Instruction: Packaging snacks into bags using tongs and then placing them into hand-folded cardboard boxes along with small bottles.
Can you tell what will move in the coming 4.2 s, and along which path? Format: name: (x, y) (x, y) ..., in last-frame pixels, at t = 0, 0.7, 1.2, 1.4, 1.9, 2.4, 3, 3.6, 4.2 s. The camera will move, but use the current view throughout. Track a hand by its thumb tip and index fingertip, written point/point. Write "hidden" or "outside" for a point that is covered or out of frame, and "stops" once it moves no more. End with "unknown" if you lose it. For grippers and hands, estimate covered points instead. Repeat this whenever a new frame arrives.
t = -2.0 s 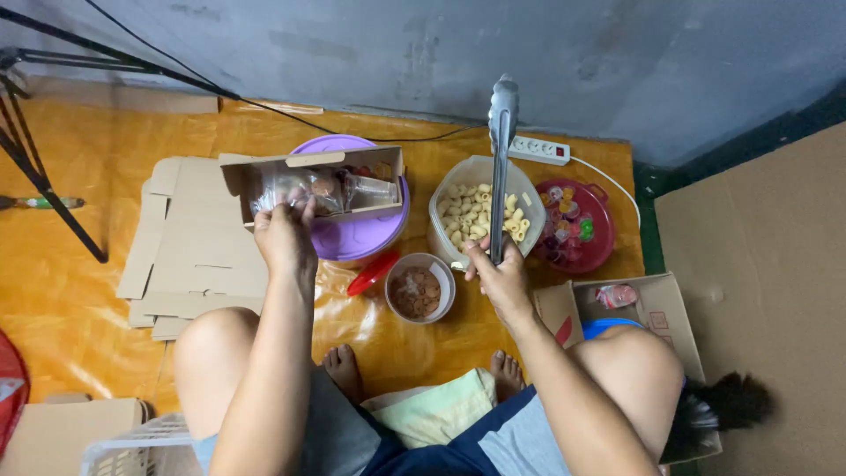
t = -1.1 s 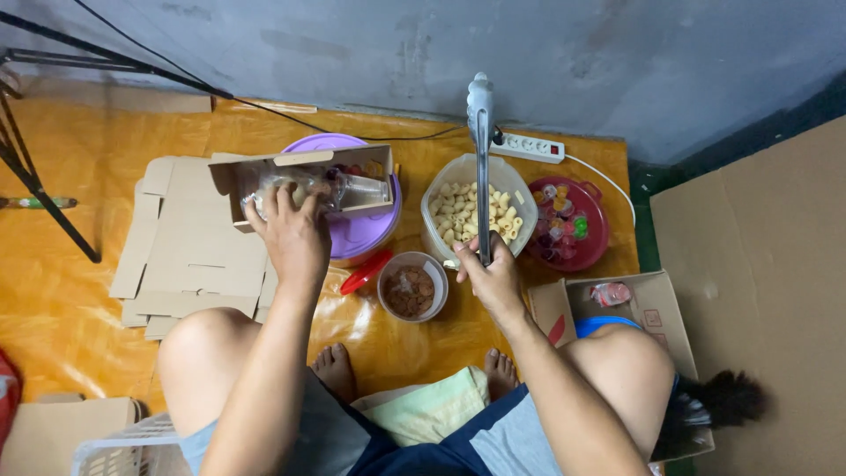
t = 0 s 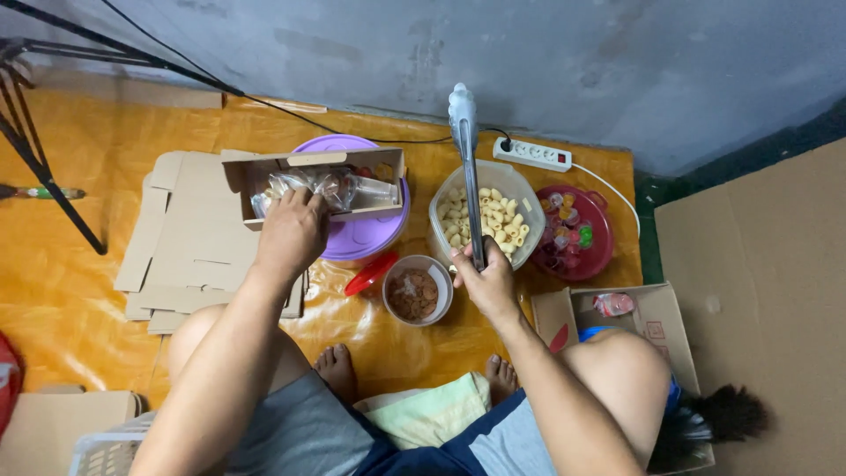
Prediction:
metal tongs: (469, 176) (468, 138) (456, 133) (449, 134) (435, 134) (437, 115) (427, 119) (423, 130) (422, 131)
left hand: (323, 219)/(319, 210) (191, 162)/(192, 154) (254, 215)/(216, 179) (278, 225)/(219, 181) (268, 210)/(222, 182) (232, 163)/(232, 146) (244, 198)/(246, 187) (284, 225)/(256, 179) (279, 213)/(256, 174)
right hand: (455, 252)/(464, 256) (445, 220)/(457, 224) (438, 206)/(446, 213) (431, 208)/(440, 215) (422, 209)/(431, 214) (408, 189)/(419, 190) (398, 178)/(412, 186) (397, 191)/(409, 193) (396, 193)/(406, 194)

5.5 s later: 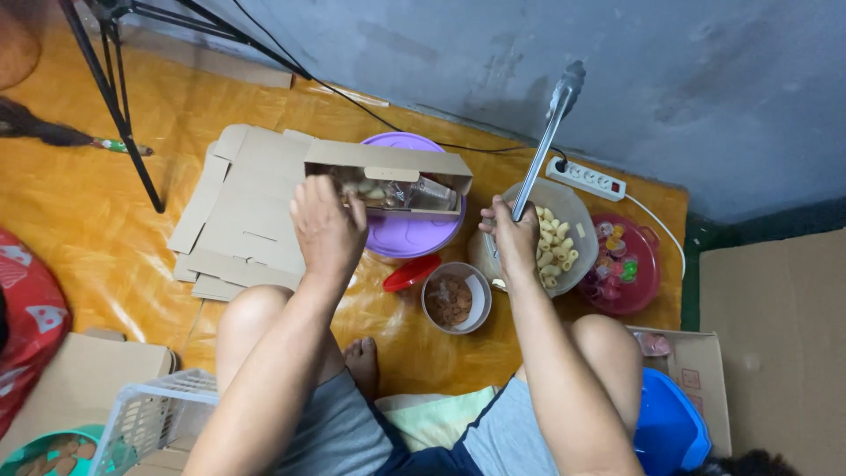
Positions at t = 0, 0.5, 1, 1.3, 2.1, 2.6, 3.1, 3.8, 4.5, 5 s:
metal tongs: (541, 152) (524, 153) (508, 149) (506, 150) (507, 149) (512, 145) (515, 121) (481, 133) (471, 136) (470, 137)
left hand: (351, 198)/(337, 195) (426, 216)/(419, 192) (426, 216)/(417, 201) (425, 217)/(414, 204) (420, 225)/(413, 191) (410, 220)/(383, 189) (328, 169)/(317, 145) (372, 208)/(326, 164) (373, 211)/(343, 190) (387, 212)/(397, 200)
right hand: (499, 198)/(504, 206) (486, 200)/(492, 207) (474, 200)/(478, 206) (472, 200)/(476, 206) (473, 199)/(477, 206) (476, 194)/(481, 200) (472, 180)/(480, 192) (450, 197)/(464, 192) (446, 202)/(463, 205) (444, 203)/(464, 205)

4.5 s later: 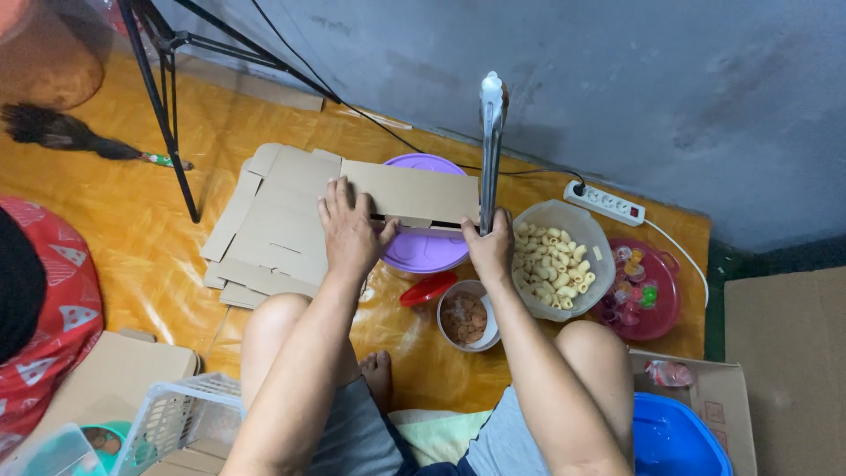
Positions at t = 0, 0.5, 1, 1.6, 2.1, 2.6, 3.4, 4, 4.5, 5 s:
folded brown cardboard box: (410, 196) (408, 196) (407, 196) (403, 199) (406, 201) (419, 206) (420, 207) (426, 212) (450, 209) (444, 210)
metal tongs: (490, 159) (490, 160) (491, 162) (484, 167) (501, 165) (516, 168) (522, 177) (643, 200) (765, 475) (677, 437)
left hand: (395, 226)/(368, 206) (408, 228)/(418, 217) (411, 231)/(416, 226) (400, 212)/(389, 205) (358, 197)/(340, 199) (372, 207)/(360, 166) (416, 247)/(440, 214) (446, 249)/(445, 223) (445, 245)/(448, 229) (447, 245)/(447, 230)
right hand: (465, 220)/(481, 224) (463, 221)/(482, 224) (463, 224)/(482, 227) (459, 227)/(477, 229) (462, 224)/(478, 227) (472, 222)/(489, 228) (478, 223)/(497, 231) (599, 241)/(586, 264) outside (671, 447)/(659, 459)

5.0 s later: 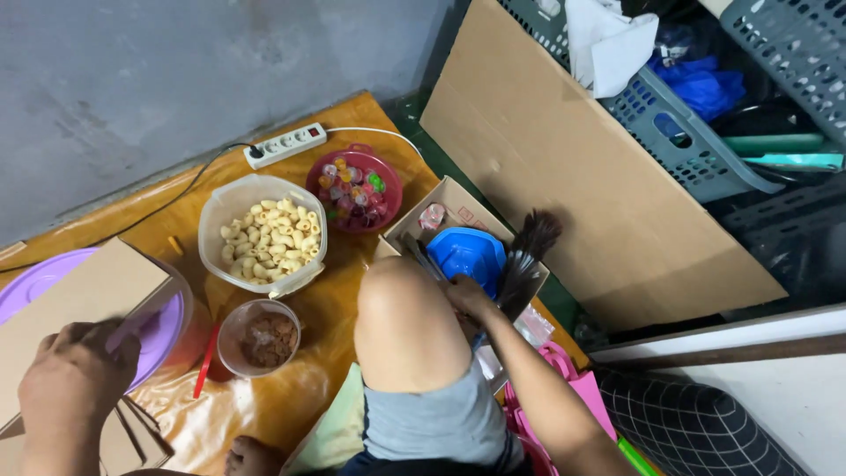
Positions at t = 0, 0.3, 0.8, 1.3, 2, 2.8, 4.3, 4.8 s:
folded brown cardboard box: (73, 317) (60, 331) (77, 306) (55, 328) (81, 302) (52, 336) stops
metal tongs: (430, 267) (417, 251) (406, 255) (398, 250) stops
blue hexagonal lid: (465, 264) (465, 264) (465, 264) (456, 271) (456, 248) (360, 173) (243, 223) (250, 220)
left hand: (126, 335)/(116, 321) (127, 335)/(117, 315) (127, 336)/(120, 315) (108, 341)/(103, 324) (93, 331)/(93, 327) (139, 283)/(164, 288) (240, 262)/(192, 265) (232, 271)/(204, 262)
right hand: (431, 278)/(444, 285) (420, 277)/(420, 281) (400, 230)/(407, 263) (481, 239)/(478, 222) (492, 230)/(487, 211) (423, 170)/(402, 146) (316, 201)/(289, 175) (306, 183)/(305, 180)

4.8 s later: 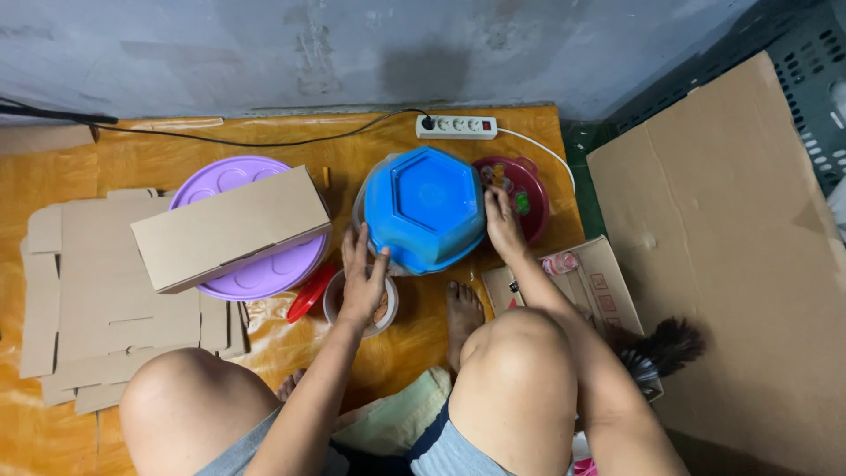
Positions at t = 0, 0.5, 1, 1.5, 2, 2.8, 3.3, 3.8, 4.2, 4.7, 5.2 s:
blue hexagonal lid: (424, 209) (413, 208) (410, 211) stops
round red ribbed lid: (311, 294) (311, 294) (311, 294) (311, 294) (311, 294) (312, 285) (355, 292) (366, 297) (359, 297) (361, 307) (361, 307)
left hand: (388, 249)/(365, 224) (406, 279)/(377, 250) (397, 282)/(373, 253) (394, 271)/(371, 252) (383, 275)/(361, 260) (316, 300)/(314, 305) (380, 330)/(378, 325) (384, 338)/(389, 330) (387, 318)/(373, 300) (177, 249)/(153, 270) (136, 242)/(147, 254)
right hand: (486, 193)/(481, 186) (464, 167)/(467, 171) (448, 182)/(457, 171) (448, 186)/(456, 167) (454, 189)/(465, 169) (412, 287)/(400, 243) (420, 290)/(411, 255) (416, 290)/(407, 260) stops

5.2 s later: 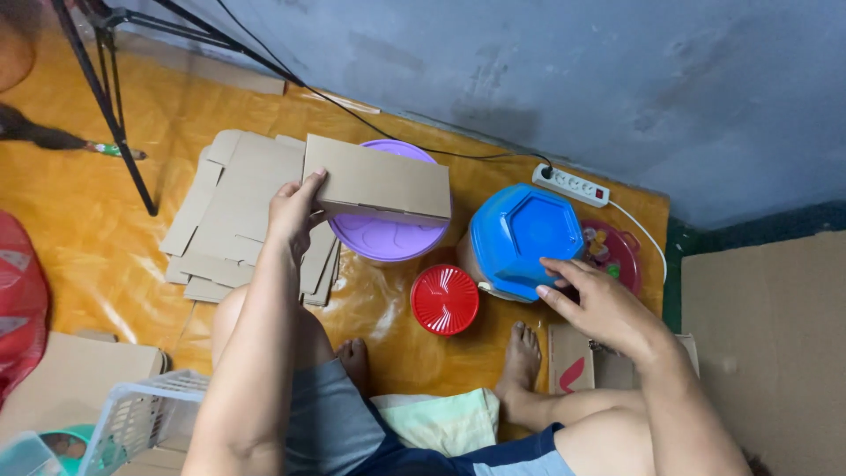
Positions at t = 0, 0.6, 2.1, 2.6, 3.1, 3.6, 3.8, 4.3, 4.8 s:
folded brown cardboard box: (377, 181) (92, 233) (46, 469) (76, 469) (106, 469) (166, 442) (173, 437) (151, 441) (151, 441)
left hand: (323, 170)/(316, 184) outside outside outside outside (128, 448)/(109, 449) (127, 450)/(105, 453) (150, 344)/(154, 346) (257, 272)/(264, 292)
right hand: (546, 291)/(543, 262) (560, 300)/(552, 266) (437, 357)/(419, 319) (451, 346)/(436, 313) (450, 349)/(435, 317) (456, 351)/(441, 319) (453, 353)/(435, 318) (467, 344)/(452, 310) (476, 329)/(465, 298)

